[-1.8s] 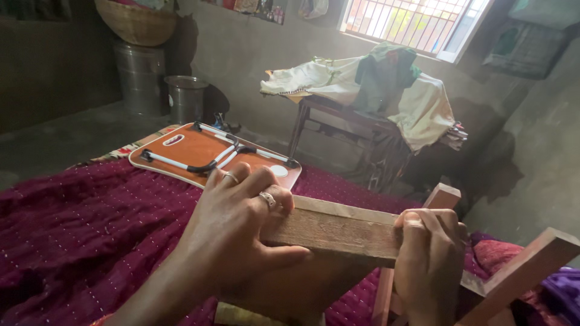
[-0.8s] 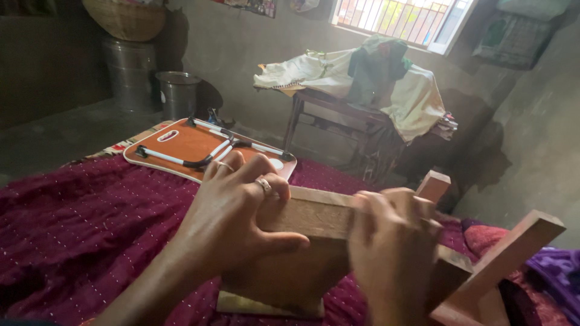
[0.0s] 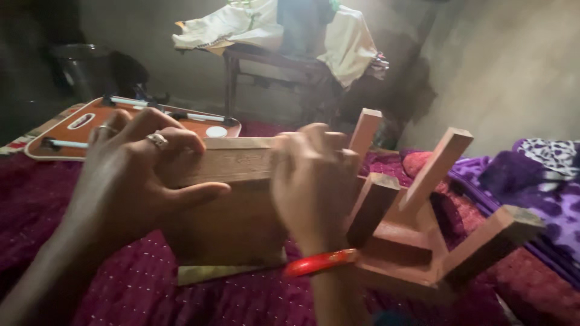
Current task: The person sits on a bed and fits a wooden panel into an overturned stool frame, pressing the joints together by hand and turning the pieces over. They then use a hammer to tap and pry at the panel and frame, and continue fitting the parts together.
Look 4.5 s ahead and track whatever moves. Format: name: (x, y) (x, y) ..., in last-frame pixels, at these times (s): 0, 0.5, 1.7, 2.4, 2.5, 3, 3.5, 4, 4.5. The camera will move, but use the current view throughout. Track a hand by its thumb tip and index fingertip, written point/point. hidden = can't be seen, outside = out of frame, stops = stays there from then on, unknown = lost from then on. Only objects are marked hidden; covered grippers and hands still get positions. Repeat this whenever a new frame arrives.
wooden panel with end battens: (240, 208) (202, 213) (206, 201) (221, 191) (220, 193) (219, 193) (225, 199) (199, 191) (211, 197)
left hand: (221, 197)/(190, 151) (212, 177)/(189, 139) (197, 169)/(181, 154) (215, 180)/(193, 143) (216, 179)/(201, 144) (209, 194)/(186, 144) (225, 195)/(218, 156) (183, 175)/(169, 138) (183, 179)/(172, 140)
right hand: (277, 141)/(282, 146) (213, 143)/(220, 136) (203, 153)/(210, 138) (238, 141)/(241, 130) (242, 138)/(245, 128) (257, 136)/(264, 125) (266, 139)/(273, 131) (226, 132)/(233, 126) (245, 135)/(252, 125)

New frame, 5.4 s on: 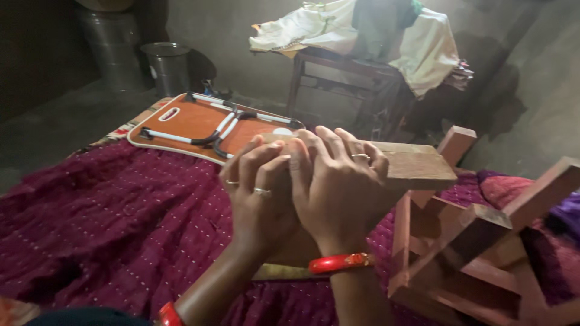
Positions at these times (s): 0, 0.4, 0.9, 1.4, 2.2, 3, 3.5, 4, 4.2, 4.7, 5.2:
wooden panel with end battens: (322, 204) (310, 213) (320, 213) (334, 200) (334, 207) (326, 202) (332, 205) (327, 202) (327, 184) (331, 168) (326, 166)
left hand: (303, 185)/(287, 152) (280, 197)/(288, 146) (283, 194)/(289, 147) (292, 186)/(298, 145) (316, 171)/(287, 112) (289, 172)/(278, 127) (293, 154)/(277, 137) (266, 134)/(265, 134) (258, 116)/(257, 118) (277, 102)/(280, 106) (267, 100)/(268, 108)
right hand: (294, 143)/(307, 133) (298, 145)/(305, 132) (309, 141)/(315, 135) (315, 160)/(319, 139) (334, 157)/(342, 134) (385, 136)/(397, 124) (422, 136)/(412, 137) (414, 136)/(410, 140) (420, 123)/(415, 125) (415, 118)/(408, 119) (399, 113)/(392, 114)

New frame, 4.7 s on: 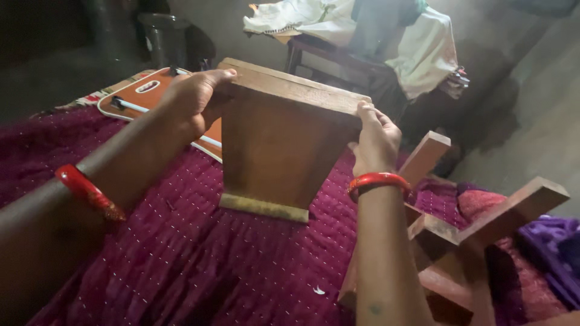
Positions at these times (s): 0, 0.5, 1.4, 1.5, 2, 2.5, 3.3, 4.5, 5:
wooden panel with end battens: (279, 145) (276, 142) (271, 140) (272, 138) (273, 136) (272, 141) (240, 111) (238, 138) (233, 136)
left hand: (227, 68)/(232, 74) (218, 66)/(221, 75) (242, 85)/(237, 58) (245, 89)/(239, 56) (240, 109)/(237, 61) (235, 82)/(227, 81) (172, 35)/(167, 15) (209, 65)/(204, 51) (222, 97)/(210, 53)
right hand: (366, 102)/(362, 104) (351, 95)/(348, 98) (345, 97)/(358, 97) (342, 94)/(353, 90) (341, 97)/(356, 90) (356, 95)/(353, 99) (339, 64)/(330, 64) (287, 101)/(302, 81) (271, 100)/(291, 71)

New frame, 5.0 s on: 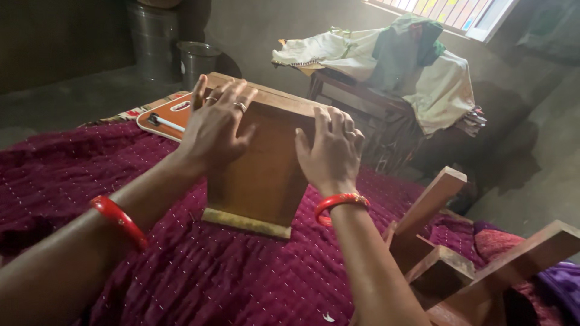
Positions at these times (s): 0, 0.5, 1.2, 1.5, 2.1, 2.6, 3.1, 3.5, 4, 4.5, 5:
wooden panel with end battens: (260, 163) (261, 159) (259, 163) (258, 166) (258, 167) (260, 169) (260, 163) (258, 165) (252, 178) (250, 186) (225, 170)
left hand: (254, 127)/(248, 88) (248, 139)/(239, 83) (239, 144)/(238, 92) (237, 153)/(240, 98) (225, 162)/(235, 98) (230, 172)/(243, 102) (234, 164)/(237, 106) (231, 154)/(239, 95) (229, 131)/(217, 115) (192, 120)/(187, 130) (156, 133)/(164, 128)
right hand: (298, 132)/(319, 108) (293, 137)/(317, 103) (295, 147)/(306, 121) (254, 154)/(263, 107) (251, 154)/(265, 104) (263, 153)/(268, 108) (264, 144)/(265, 104) (287, 158)/(291, 113) (276, 157)/(287, 148) (336, 155)/(318, 163) (309, 163)/(299, 152)

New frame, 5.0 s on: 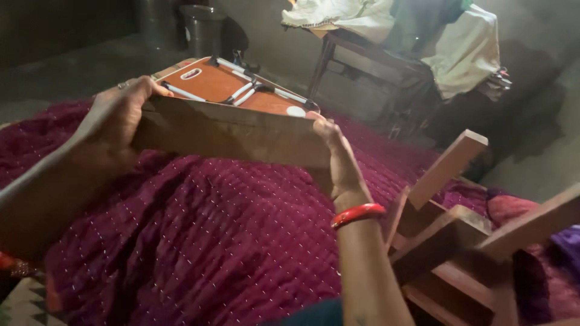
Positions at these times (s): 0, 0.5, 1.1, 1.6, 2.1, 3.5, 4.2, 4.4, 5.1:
wooden panel with end battens: (236, 134) (205, 148) (206, 170) (210, 177) (197, 173) stops
claw hammer: hidden hidden outside outside outside outside (26, 227) (32, 234) (28, 243)
left hand: (164, 93)/(172, 89) (124, 164)/(132, 161) (154, 205)/(146, 185) (163, 222)/(160, 203) (139, 205)/(133, 182) outside (41, 242)/(33, 232) (46, 246)/(34, 236) (34, 260)/(39, 242)
right hand: (322, 123)/(311, 113) (259, 175)/(259, 146) (249, 221)/(255, 181) (246, 235)/(244, 200) (178, 211)/(197, 170) outside (32, 224)/(26, 227) (32, 225)/(28, 228) (14, 254)/(23, 242)

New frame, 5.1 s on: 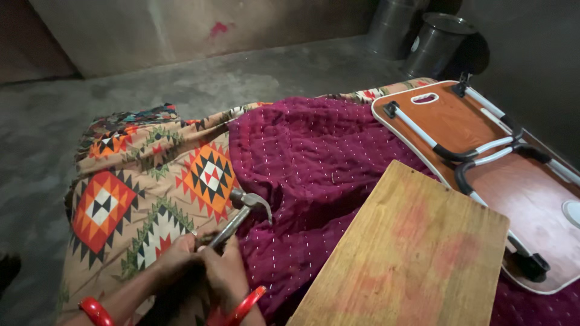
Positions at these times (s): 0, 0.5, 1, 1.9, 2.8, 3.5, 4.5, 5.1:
claw hammer: (216, 243) (215, 240) (221, 219) (251, 230) (310, 262) outside outside outside
left hand: (211, 255)/(221, 233) (224, 250)/(218, 232) (228, 230)/(222, 233) (258, 241)/(257, 241) (317, 270)/(315, 266) outside (386, 310)/outside (396, 313)/(404, 317)
right hand: (203, 247)/(213, 233) (289, 219)/(293, 213) (328, 183)/(331, 177) (319, 192)/(332, 173) (453, 325)/(455, 310) outside outside outside

